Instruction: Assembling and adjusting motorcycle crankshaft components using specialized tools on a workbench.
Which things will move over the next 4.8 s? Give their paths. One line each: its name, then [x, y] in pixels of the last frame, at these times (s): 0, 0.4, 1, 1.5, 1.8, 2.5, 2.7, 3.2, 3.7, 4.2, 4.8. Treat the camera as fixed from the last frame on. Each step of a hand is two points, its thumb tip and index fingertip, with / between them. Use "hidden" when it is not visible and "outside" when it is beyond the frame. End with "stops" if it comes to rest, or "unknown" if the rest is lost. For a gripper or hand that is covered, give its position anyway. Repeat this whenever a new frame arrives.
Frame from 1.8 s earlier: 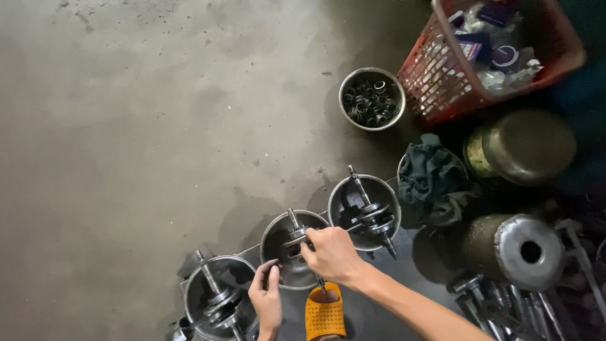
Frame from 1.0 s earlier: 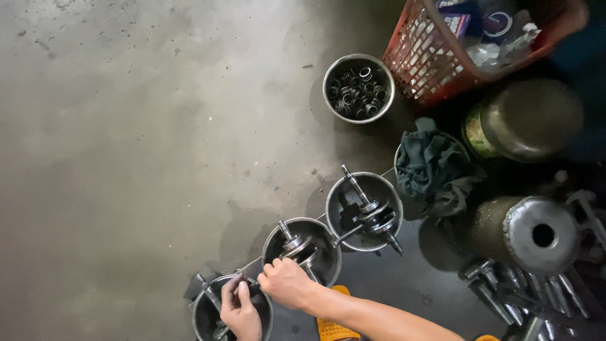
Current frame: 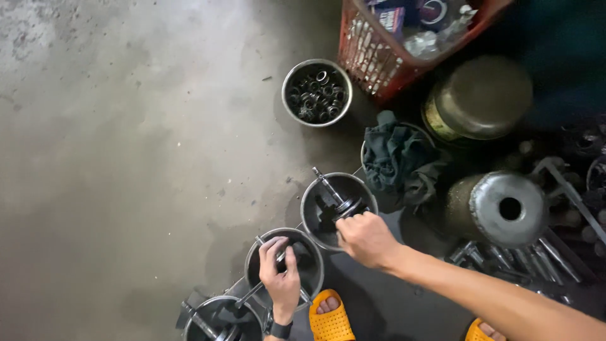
steel crankshaft with connecting rod: [348, 210] [398, 225] [529, 223] [527, 232] [513, 225] [511, 215] [504, 213] [497, 218] stops
T-shaped steel puller tool: hidden [547, 324] [547, 324] [547, 324] [547, 324] outside outside outside outside outside outside
small dark metal block: [281, 256] [304, 253] [448, 263] outside hidden hidden hidden hidden hidden hidden hidden
left hand: [290, 248]/[286, 240] [316, 242]/[314, 233] [462, 250]/[469, 239] outside [494, 180]/[484, 152] [467, 208]/[470, 193] [462, 206]/[466, 193] [595, 240]/[600, 214] [554, 261]/[564, 254] [553, 280]/[572, 261] [556, 274]/[569, 261]
right hand: [342, 236]/[346, 233] [433, 241]/[445, 235] outside outside [533, 314]/[550, 326] outside outside [590, 261]/[591, 271] [551, 277]/[555, 279] outside outside

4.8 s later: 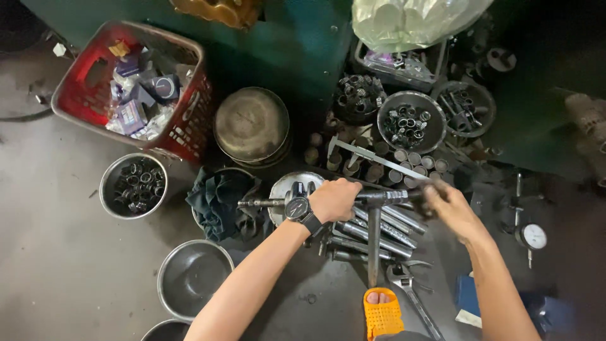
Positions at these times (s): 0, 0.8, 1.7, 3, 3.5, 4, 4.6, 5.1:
T-shaped steel puller tool: [375, 200] [376, 200] [368, 205] [363, 197] [357, 199] [351, 201] [379, 193] [374, 192]
adjustable wrench: [413, 296] [413, 296] [413, 296] [413, 296] [413, 296] [413, 296] [429, 288] [421, 230]
left hand: [347, 209]/[352, 194] [347, 207]/[353, 196] [346, 204]/[351, 196] [380, 204]/[374, 191] unknown
right hand: [420, 198]/[418, 183] [433, 195]/[430, 183] [423, 199]/[422, 194] [404, 183]/[407, 170] unknown

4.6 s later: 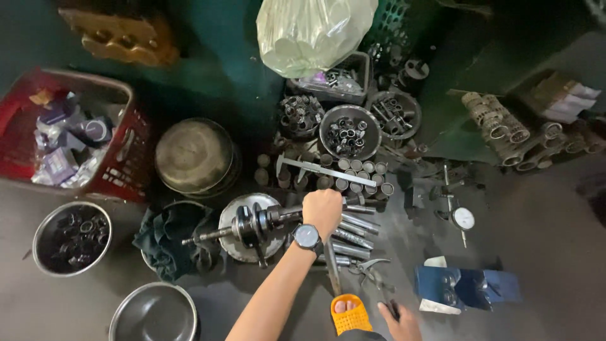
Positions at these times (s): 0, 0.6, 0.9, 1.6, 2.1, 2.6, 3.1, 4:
adjustable wrench: [382, 288] [359, 236] [357, 218] [359, 225] [382, 251] [372, 216] [360, 172] [377, 198]
left hand: [332, 205]/[332, 207] [328, 207]/[328, 209] [329, 209]/[329, 210] [331, 203]/[329, 207] [328, 205]/[325, 203] [333, 217]/[329, 216] [342, 231]/[337, 228] [349, 220]/[345, 219]
right hand: [379, 303]/[389, 305] [354, 245]/[360, 258] [354, 236]/[358, 248] [361, 247]/[366, 252] [404, 285]/[396, 272] unknown

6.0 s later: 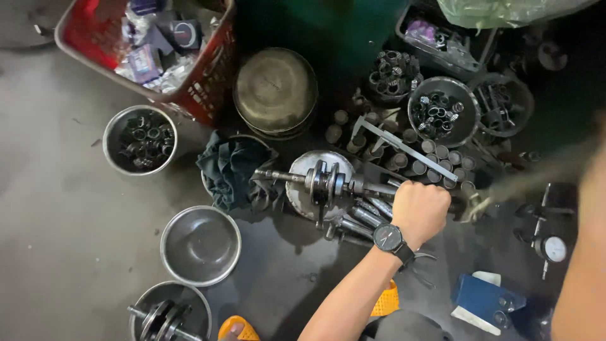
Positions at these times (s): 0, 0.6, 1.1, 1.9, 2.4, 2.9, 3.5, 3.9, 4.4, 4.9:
T-shaped steel puller tool: [402, 194] [394, 200] [388, 205] [396, 189] [398, 183] [399, 187] [394, 192] [427, 167] [464, 210] outside
adjustable wrench: [526, 182] [462, 258] [428, 301] [428, 282] stops
left hand: [435, 207]/[432, 209] [423, 200]/[422, 201] [414, 206]/[414, 203] [423, 196]/[421, 195] [425, 192]/[423, 191] [426, 195]/[424, 192] [424, 200]/[421, 194] [341, 208]/[340, 195] [348, 250]/[349, 237] [403, 338]/[402, 325]
right hand: [581, 85]/[576, 100] [459, 290]/[469, 276] [427, 315]/[430, 309] [459, 198]/[460, 180] [462, 201]/[464, 180] [463, 202]/[460, 186] [380, 236]/[383, 223] [399, 208]/[399, 218] [423, 270]/[444, 270] outside

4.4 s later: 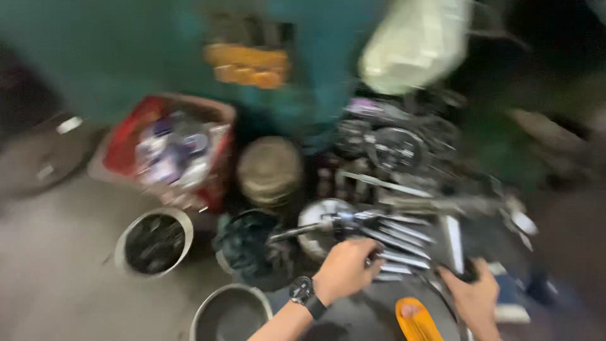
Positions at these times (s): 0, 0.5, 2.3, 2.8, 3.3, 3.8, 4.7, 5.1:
T-shaped steel puller tool: [447, 207] outside outside outside outside outside hidden hidden
adjustable wrench: [450, 269] [450, 269] outside outside outside outside hidden hidden
blue truing stand with rollers: [511, 292] [511, 292] [511, 292] [511, 292] [511, 292] [511, 292] [532, 300] [530, 280]
left hand: [382, 264]/[378, 254] [455, 334]/[448, 323] unknown
right hand: [441, 266]/[456, 260] outside outside outside outside outside [567, 324]/[548, 283] [567, 311]/[551, 270]

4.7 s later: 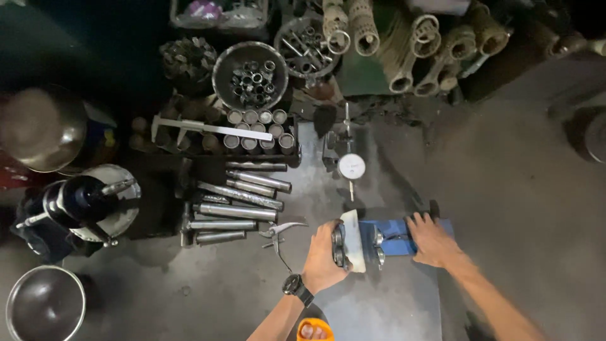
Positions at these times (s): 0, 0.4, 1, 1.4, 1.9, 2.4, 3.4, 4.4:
steel crankshaft with connecting rod: [74, 204] [74, 204] [74, 204] [74, 204] [88, 215] [103, 194] [110, 194] [122, 187]
blue truing stand with rollers: [388, 240] [380, 225] [279, 265] [279, 265] [279, 265] [279, 265] [279, 265] hidden
small dark metal ring: hidden hidden hidden hidden [133, 201] [125, 189] [144, 182] [119, 304]
left hand: [349, 261]/[341, 221] [348, 242]/[338, 200] [225, 313]/[225, 298] [70, 340]/[69, 315] [73, 274]/outside [104, 226]/[31, 188] [104, 225]/[32, 190] outside
right hand: [418, 257]/[411, 217] [420, 245]/[416, 204] unknown

